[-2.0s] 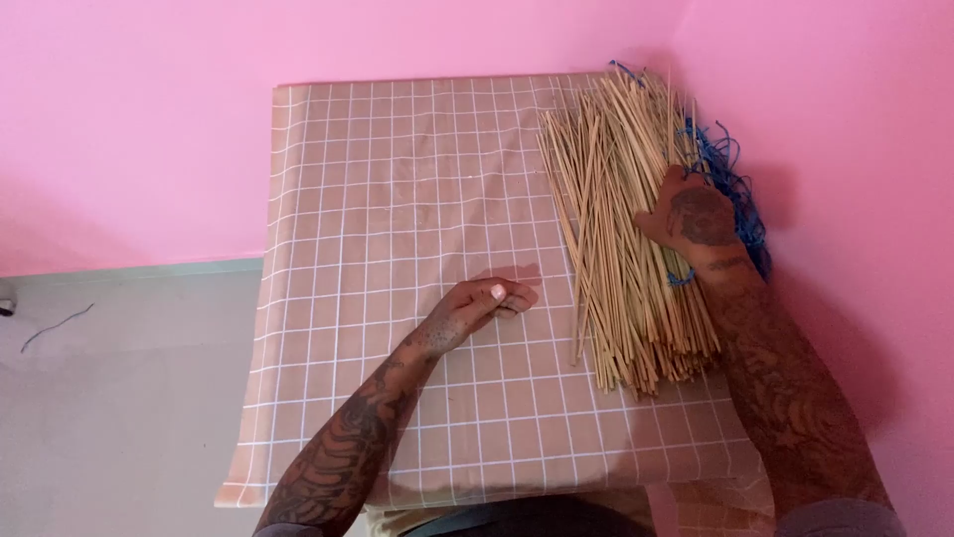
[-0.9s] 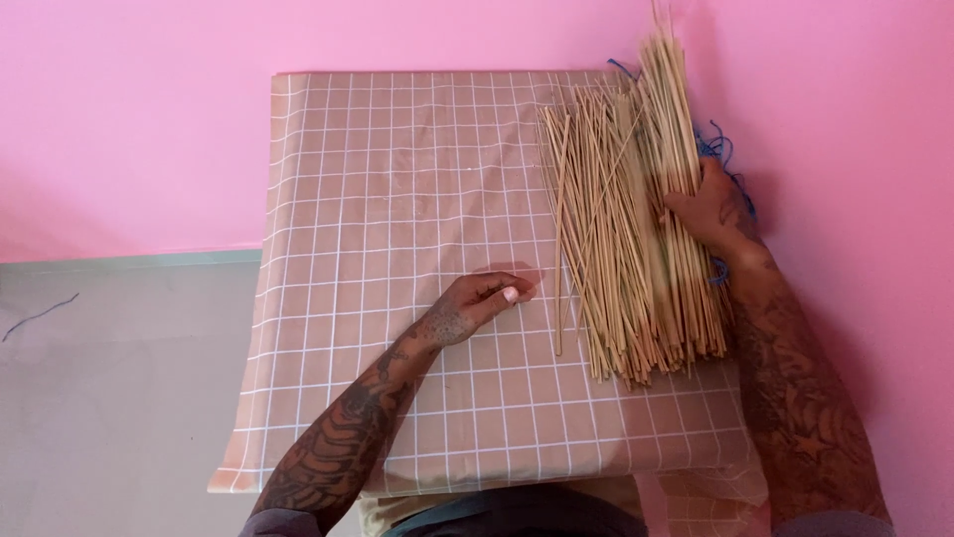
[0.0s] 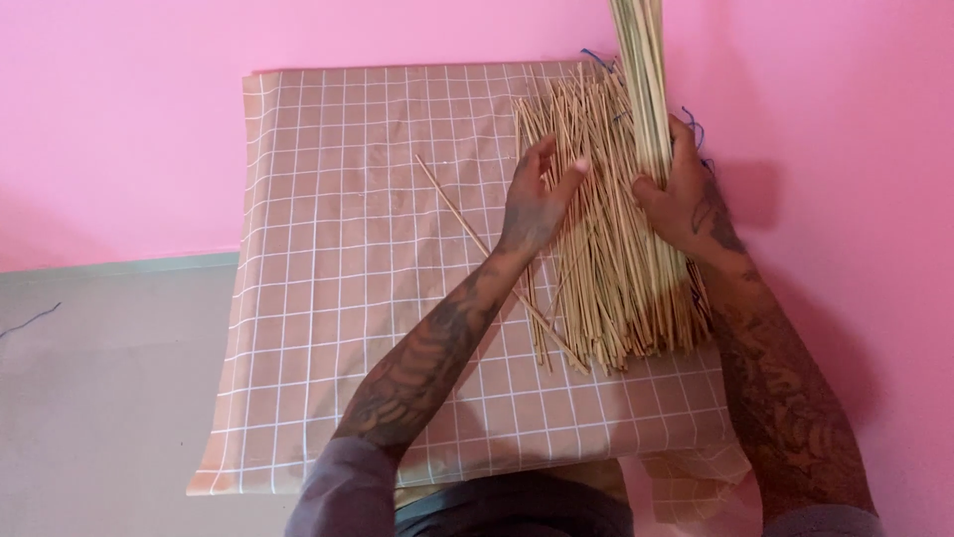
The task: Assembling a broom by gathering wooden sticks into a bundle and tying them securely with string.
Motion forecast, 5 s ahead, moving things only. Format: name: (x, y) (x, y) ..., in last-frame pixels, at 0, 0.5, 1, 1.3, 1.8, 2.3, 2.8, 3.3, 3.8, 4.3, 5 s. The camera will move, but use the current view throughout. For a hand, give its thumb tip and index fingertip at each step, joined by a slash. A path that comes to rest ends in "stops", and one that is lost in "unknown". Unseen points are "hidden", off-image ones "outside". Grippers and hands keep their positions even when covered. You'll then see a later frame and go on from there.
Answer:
thick bundle of wooden sticks: (654, 161) (596, 135) (556, 145) (543, 141) (582, 140) (638, 142) (549, 173) (420, 174) (418, 169) (469, 168) (480, 172)
left hand: (588, 163)/(555, 139) (634, 117)/(619, 127) (564, 101)/(570, 104) (548, 87)/(556, 99) (522, 120)/(556, 127) (581, 165)/(534, 149) (590, 171)/(590, 139) (451, 184)/(453, 161) (452, 178)/(452, 154) (511, 214)/(504, 184) (528, 216)/(489, 204)
right hand: (644, 179)/(662, 119) (599, 186)/(604, 132) (592, 255)/(654, 153) (581, 276)/(626, 192) (602, 246)/(638, 208) (629, 246)/(632, 223) (540, 296)/(537, 278) (532, 278)/(528, 272) (513, 264)/(519, 228) (461, 301)/(464, 262) (456, 297)/(458, 280)

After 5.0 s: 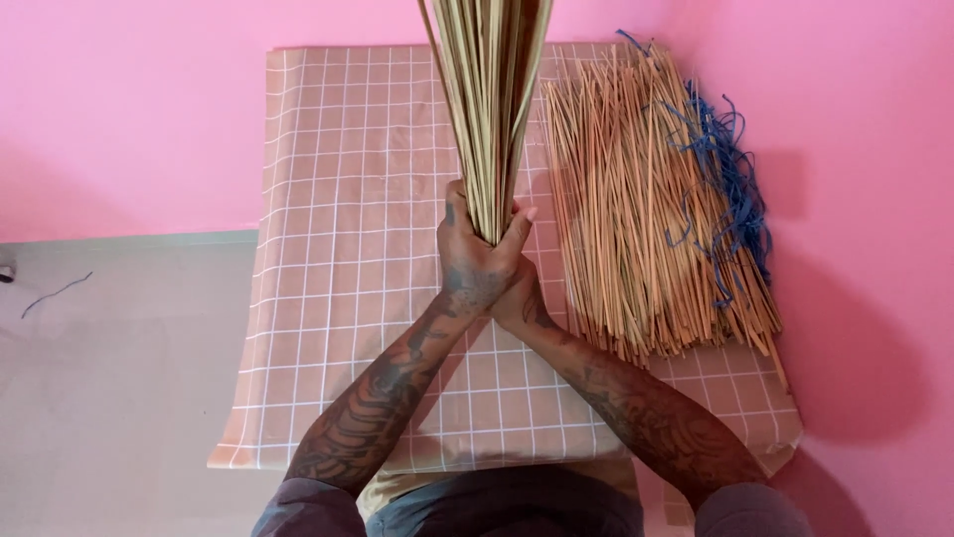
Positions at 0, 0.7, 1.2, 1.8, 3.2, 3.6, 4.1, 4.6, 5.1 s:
thick bundle of wooden sticks: (487, 157) (500, 158) (481, 162) (487, 165) (506, 172) stops
left hand: (534, 207)/(494, 194) (538, 214)/(513, 198) (516, 179)/(507, 168) (484, 234)/(487, 228) (469, 239)/(472, 230) (481, 238)/(482, 234) (488, 246)/(485, 243) (473, 239)/(481, 246) (481, 235)/(490, 243)
right hand: (465, 283)/(468, 266) (476, 291)/(472, 270) (484, 259)/(485, 247) (484, 269)/(484, 247) (485, 270)/(490, 258) (478, 274)/(487, 259) (479, 278)/(488, 259) (485, 270)/(492, 260) (485, 268)/(491, 262)

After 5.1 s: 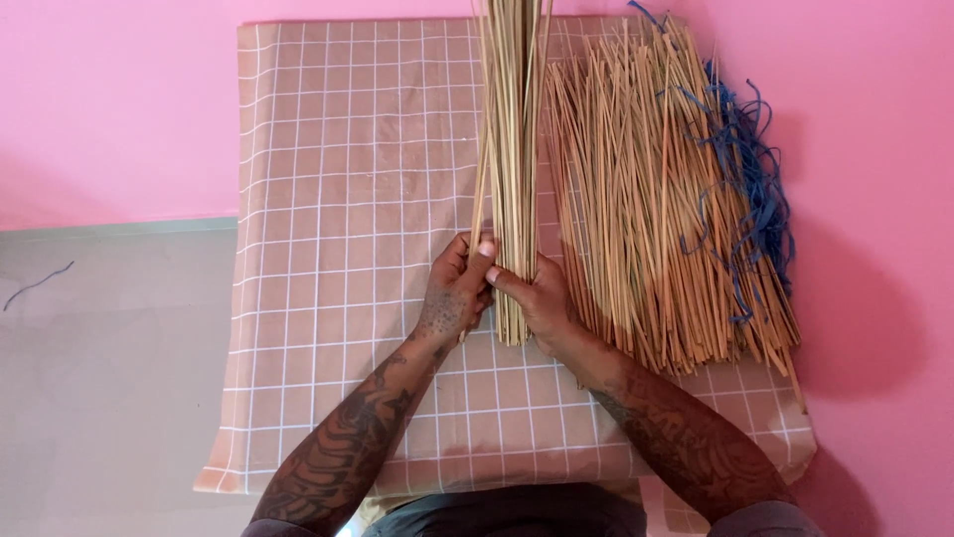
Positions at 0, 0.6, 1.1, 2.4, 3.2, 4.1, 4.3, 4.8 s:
thick bundle of wooden sticks: (514, 172) (513, 173) (518, 171) (523, 172) (553, 169) (534, 173) (531, 174) (542, 174)
thin bundle of wooden sticks: (481, 167) (464, 168) (466, 170) (466, 170) (462, 168) (450, 169) (467, 170) (459, 170)
left hand: (486, 240)/(496, 248) (492, 246)/(497, 254) (492, 246)/(495, 250) (496, 244)/(495, 253) (473, 236)/(488, 240) (466, 234)/(489, 230) (499, 252)/(500, 251) (490, 243)/(495, 249)

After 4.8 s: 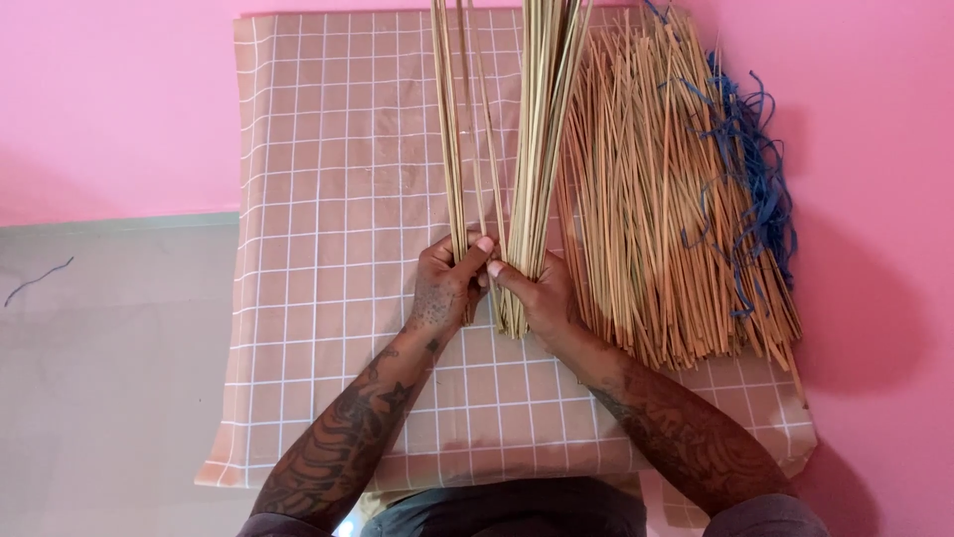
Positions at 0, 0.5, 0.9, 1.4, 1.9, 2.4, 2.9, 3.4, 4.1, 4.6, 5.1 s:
thick bundle of wooden sticks: (537, 167) (537, 167) (524, 166) (530, 166) (539, 167) (543, 167) (520, 167) stops
left hand: (486, 238)/(491, 243) (471, 238)/(490, 224) (498, 242)/(496, 237) (490, 239)/(488, 241) (471, 231)/(478, 242) (464, 229)/(480, 241) (491, 237)/(487, 246) (463, 227)/(473, 251) (500, 241)/(497, 241) (487, 234)/(485, 244) (491, 239)/(485, 239)

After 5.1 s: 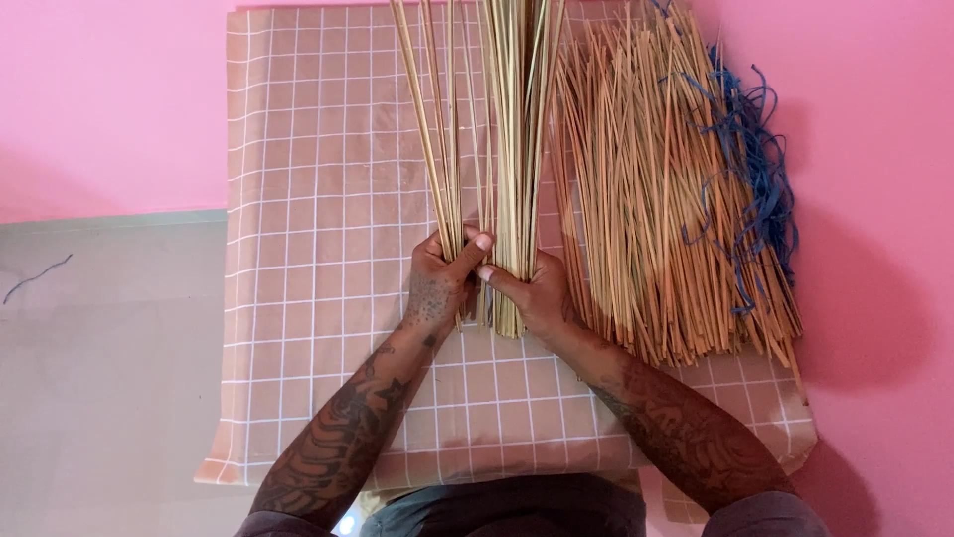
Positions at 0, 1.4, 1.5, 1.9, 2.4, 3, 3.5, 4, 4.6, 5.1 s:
thin bundle of wooden sticks: (444, 161) (462, 161) (458, 162) (455, 162) (464, 163) (451, 163) (445, 161) (455, 162) (460, 163) (450, 162)
left hand: (491, 235)/(485, 236) (497, 242)/(492, 244) (494, 240)/(489, 245) (477, 230)/(483, 248) (492, 240)/(491, 245) (476, 229)/(483, 243) (465, 224)/(475, 233) (486, 231)/(488, 234) (501, 242)/(497, 239) (487, 232)/(488, 234)
right hand: (481, 271)/(489, 264) (485, 273)/(490, 270) (486, 274)/(491, 271) (484, 272)/(495, 256) (478, 276)/(493, 247) (488, 273)/(502, 250) (478, 271)/(494, 250) (477, 267)/(490, 241) (472, 274)/(486, 255) (489, 270)/(503, 262)

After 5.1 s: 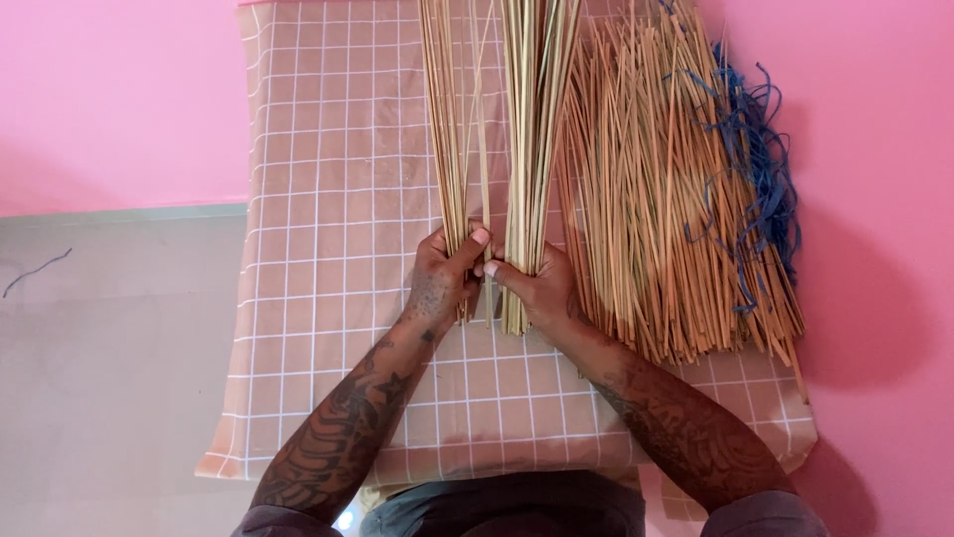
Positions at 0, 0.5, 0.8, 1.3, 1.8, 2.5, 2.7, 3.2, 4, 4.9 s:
thick bundle of wooden sticks: (531, 161) (536, 163) (532, 163) (525, 164) (525, 164) (550, 165) (531, 164) (521, 167) (512, 171) (527, 169)
left hand: (487, 228)/(488, 231) (477, 224)/(484, 229) (488, 232)/(495, 236) (498, 232)/(494, 239) (489, 232)/(491, 245) (473, 223)/(481, 237) (438, 215)/(475, 218) (464, 222)/(478, 217) (492, 236)/(490, 242) (463, 220)/(478, 229)
right hand: (489, 267)/(503, 259) (487, 261)/(498, 249) (480, 269)/(497, 249) (483, 278)/(499, 250) (484, 271)/(500, 248) (509, 244)/(514, 238) (512, 245)/(506, 241) (510, 248)/(503, 241) (490, 254)/(492, 262) (501, 255)/(510, 266)

